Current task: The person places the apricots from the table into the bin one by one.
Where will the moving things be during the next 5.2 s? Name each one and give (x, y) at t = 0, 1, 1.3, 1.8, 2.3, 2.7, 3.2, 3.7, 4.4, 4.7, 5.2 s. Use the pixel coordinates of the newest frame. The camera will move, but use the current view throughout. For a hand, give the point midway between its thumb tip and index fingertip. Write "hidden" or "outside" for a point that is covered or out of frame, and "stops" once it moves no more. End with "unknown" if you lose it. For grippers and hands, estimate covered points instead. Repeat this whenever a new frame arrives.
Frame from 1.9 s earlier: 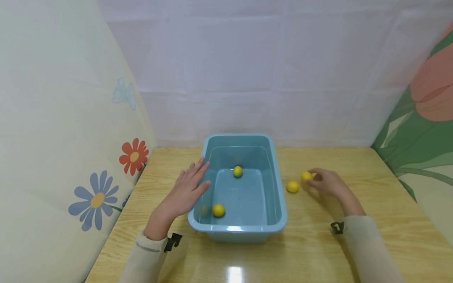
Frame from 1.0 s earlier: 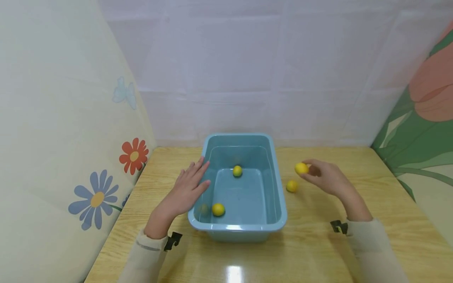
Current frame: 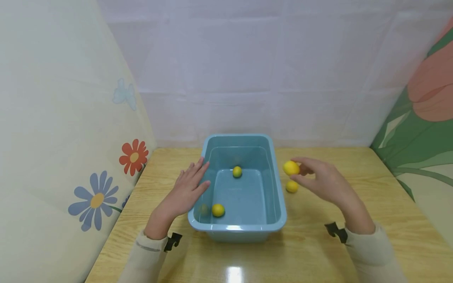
yellow apricot: (291, 167) (276, 174) (272, 176) (266, 179) (261, 181) (253, 197) (242, 217) stops
right hand: (283, 170) (269, 175) (265, 177) (258, 181) (254, 183) (258, 180) (272, 169) (279, 166) (284, 169) (285, 172) (285, 177)

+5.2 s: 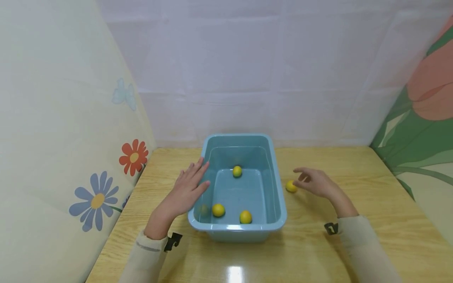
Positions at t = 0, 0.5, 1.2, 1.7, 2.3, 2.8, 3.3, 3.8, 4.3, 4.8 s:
yellow apricot: (292, 186) (292, 186) (293, 186) (293, 185) (292, 185) (293, 182) (292, 176) (292, 171) (292, 168) (286, 167)
right hand: (286, 177) (286, 180) (287, 184) (286, 185) (285, 185) (285, 183) (285, 178) (285, 172) (283, 169) (278, 168)

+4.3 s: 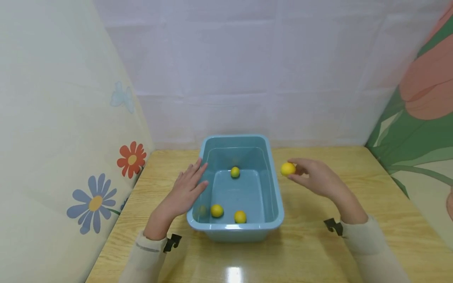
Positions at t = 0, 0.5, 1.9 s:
yellow apricot: (288, 169) (283, 168) (259, 181)
right hand: (280, 170) (275, 169) (253, 180)

